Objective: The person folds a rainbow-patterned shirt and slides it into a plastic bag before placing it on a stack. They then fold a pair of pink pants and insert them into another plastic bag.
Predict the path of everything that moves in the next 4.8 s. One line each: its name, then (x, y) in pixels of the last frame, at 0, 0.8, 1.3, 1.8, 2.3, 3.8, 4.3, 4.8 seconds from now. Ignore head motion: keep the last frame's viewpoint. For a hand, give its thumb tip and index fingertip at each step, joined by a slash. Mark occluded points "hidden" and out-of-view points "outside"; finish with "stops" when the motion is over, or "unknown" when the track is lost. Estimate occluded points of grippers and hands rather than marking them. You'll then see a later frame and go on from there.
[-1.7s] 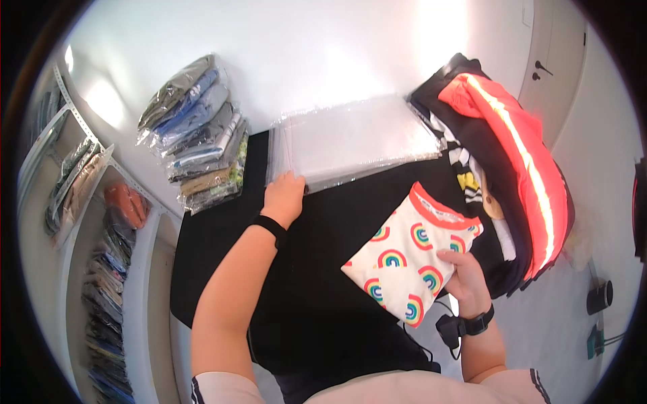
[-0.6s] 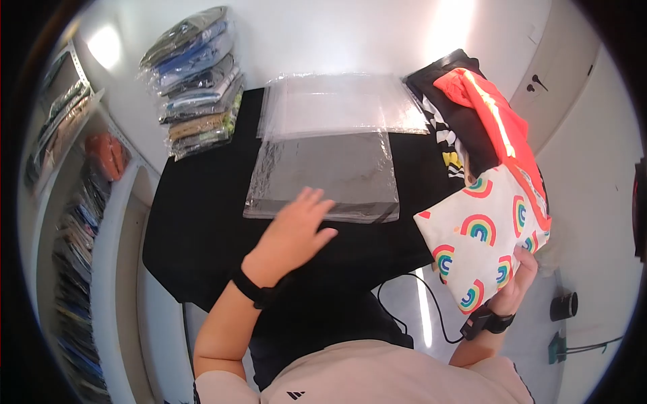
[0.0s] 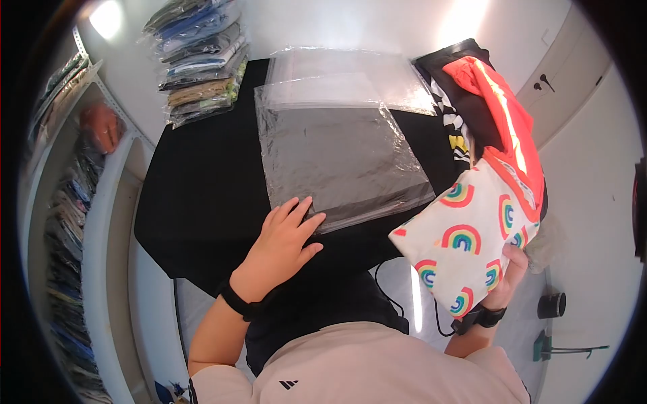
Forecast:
rainbow-patterned shirt: (468, 234) (377, 230) (361, 172) (336, 161) (300, 113) (305, 95) (307, 98) (308, 92)
clear plastic bag: (339, 154) (330, 143) (325, 145) (324, 150) (324, 146) (322, 136) stops
left hand: (317, 247)/(322, 217) (306, 222)/(327, 185) (308, 218)/(328, 185) (361, 261)/(368, 237) (347, 241)/(350, 216) stops
right hand: (498, 253)/(508, 224) (403, 212)/(374, 196) (386, 163)/(373, 146) (354, 172)/(347, 153) (311, 108)/(302, 103) (331, 100)/(338, 87) (345, 87)/(338, 83) (297, 127)/(296, 106)

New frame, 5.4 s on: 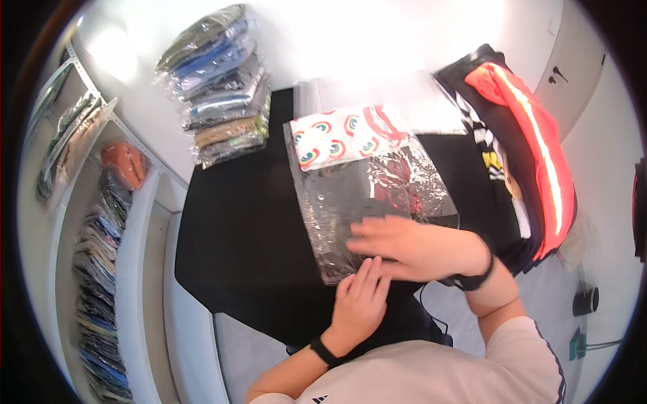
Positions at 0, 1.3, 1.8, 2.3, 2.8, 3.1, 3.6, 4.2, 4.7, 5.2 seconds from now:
rainbow-patterned shirt: (349, 135) (362, 170) (364, 190) (368, 180) (355, 158) (357, 134) (356, 133) (367, 216) (367, 218) (373, 222)
clear plastic bag: (364, 187) (366, 229) (374, 249) (384, 241) (356, 104) (355, 93) (356, 100) (373, 240) (374, 240) (386, 265)
left hand: (379, 298)/(387, 272) (286, 256)/(291, 235) (297, 294)/(308, 260) (284, 199)/(293, 188) (234, 88)/(250, 97) (234, 84)/(252, 94) (241, 90)/(259, 96) (297, 272)/(302, 266) (299, 237)/(291, 246) (311, 297)/(318, 264)
right hand: (383, 270)/(357, 242) (436, 225)/(430, 213) (456, 244)/(453, 214) (476, 150)/(458, 148) (479, 76)/(463, 85) (480, 75)/(467, 84) (481, 77)/(461, 80) (465, 235)/(457, 238) (452, 223)/(451, 226) (464, 242)/(458, 237)

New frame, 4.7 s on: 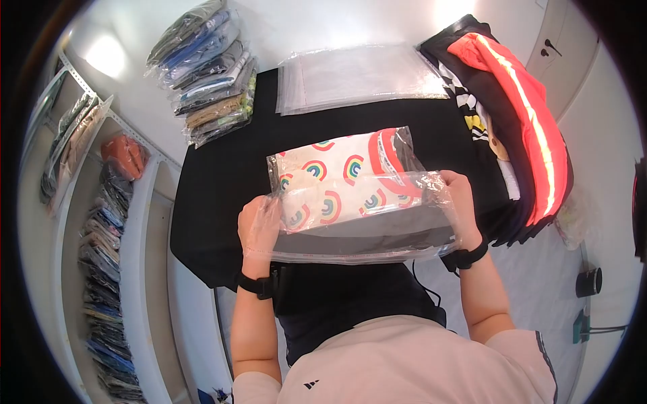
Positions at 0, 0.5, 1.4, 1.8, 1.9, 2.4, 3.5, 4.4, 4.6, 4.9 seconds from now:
clear plastic bag: (352, 200) (359, 220) (349, 179) (343, 170) stops
left hand: (277, 198)/(272, 208) (282, 248)/(288, 215) (278, 190)/(287, 211) (278, 190)/(287, 212) (276, 191)/(282, 208) (334, 205)/(329, 165) (330, 195)/(331, 159) (338, 208)/(344, 166) (331, 204)/(340, 162) (294, 236)/(304, 197)
right hand: (429, 180)/(430, 184) (437, 194)/(430, 189) (424, 129)/(424, 144) (410, 177)/(416, 151) (369, 205)/(366, 178) (366, 190)/(358, 162) (370, 184)/(357, 154) unknown

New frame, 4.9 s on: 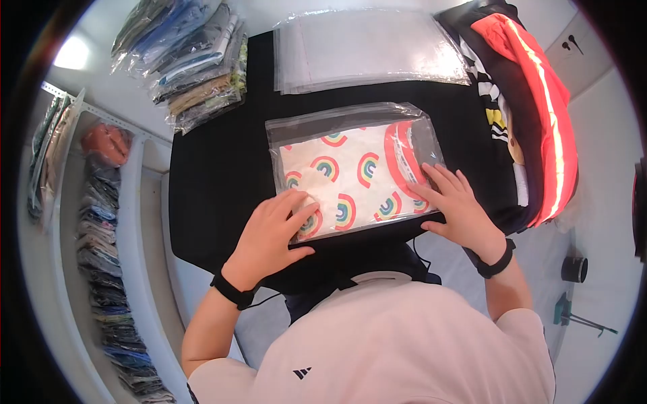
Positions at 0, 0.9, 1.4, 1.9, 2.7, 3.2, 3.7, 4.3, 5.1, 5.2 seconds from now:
rainbow-patterned shirt: (354, 179) (317, 137) (319, 155) (320, 153) hidden outside outside stops
clear plastic bag: (354, 172) (321, 136) (325, 160) (325, 159) hidden outside outside stops
pink pants: (541, 101) (541, 101) (541, 101) (541, 101) (541, 101) (541, 101) (541, 101) (541, 101) (550, 101) (556, 101)
left hand: (309, 249)/(320, 210) (208, 131)/(223, 137) (237, 157)/(239, 173) (268, 163)/(276, 152) unknown
right hand: (427, 228)/(413, 187) (417, 120)/(408, 120) (405, 126)/(399, 130) (397, 134)/(397, 138) (419, 115)/(408, 123) (420, 116)/(406, 123) (419, 116)/(407, 123) (420, 115)/(407, 122) (541, 90)/(542, 92) (553, 89)/(552, 88)

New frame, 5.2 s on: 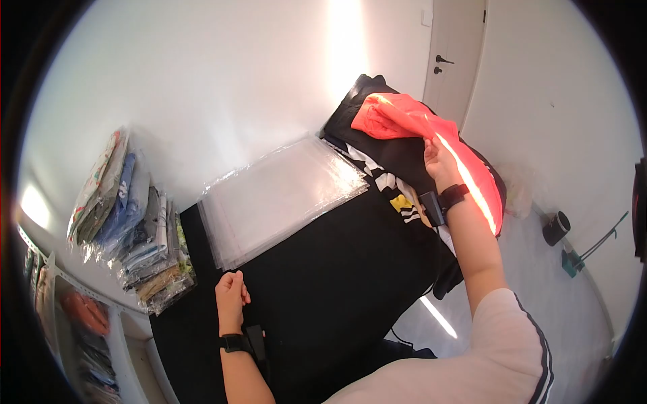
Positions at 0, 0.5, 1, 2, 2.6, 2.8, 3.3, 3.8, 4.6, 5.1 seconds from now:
pink pants: (445, 141) (414, 233) (399, 247) (397, 297) (411, 317) (420, 317) (505, 322) (532, 289) (530, 310) (539, 370)
left hand: (238, 270)/(242, 285) (238, 270)/(240, 286) (234, 269)/(238, 283) (362, 321)/(355, 304) (394, 361)/(381, 337) (396, 370)/(380, 338) (579, 313)/(554, 261) (538, 263)/(531, 241) (549, 306)/(546, 286) (556, 342)/(553, 338)
right hand: (434, 138)/(433, 138) (436, 265)/(430, 267) (417, 189)/(417, 188) (413, 250)/(408, 239) (395, 222)/(387, 217) (489, 182)/(471, 178) (585, 250)/(568, 244) (596, 262)/(596, 251) (582, 284)/(578, 278) (559, 346)/(554, 341)

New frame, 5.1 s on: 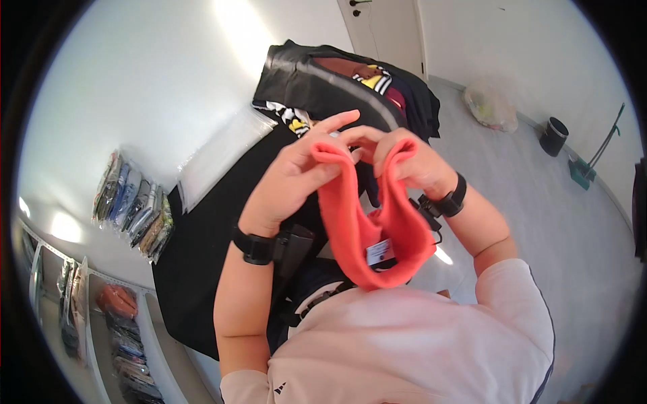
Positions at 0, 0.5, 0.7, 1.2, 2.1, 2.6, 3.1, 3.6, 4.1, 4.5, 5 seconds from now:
pink pants: (376, 227) (359, 217) (380, 214) (396, 213) (389, 196) (367, 209) (350, 179) (240, 172) (243, 203) (230, 232) (236, 227)
left hand: (342, 163)/(348, 163) (321, 159)/(331, 144) (352, 201)/(364, 190) (370, 227)/(369, 224) (362, 197)/(345, 188) (366, 186)/(355, 171) (340, 140)/(334, 130) (130, 111)/(137, 105) (125, 267)/(131, 263) (162, 289)/(159, 289) (177, 258)/(177, 259)
right hand: (393, 182)/(378, 175) (378, 199)/(368, 185) (395, 197)/(387, 183) (410, 210)/(403, 191) (408, 169)/(407, 152) (375, 181)/(373, 164) (398, 219)/(394, 192) (403, 214)/(400, 210) (329, 99)/(336, 92) (293, 136)/(292, 130) (296, 128)/(303, 125)

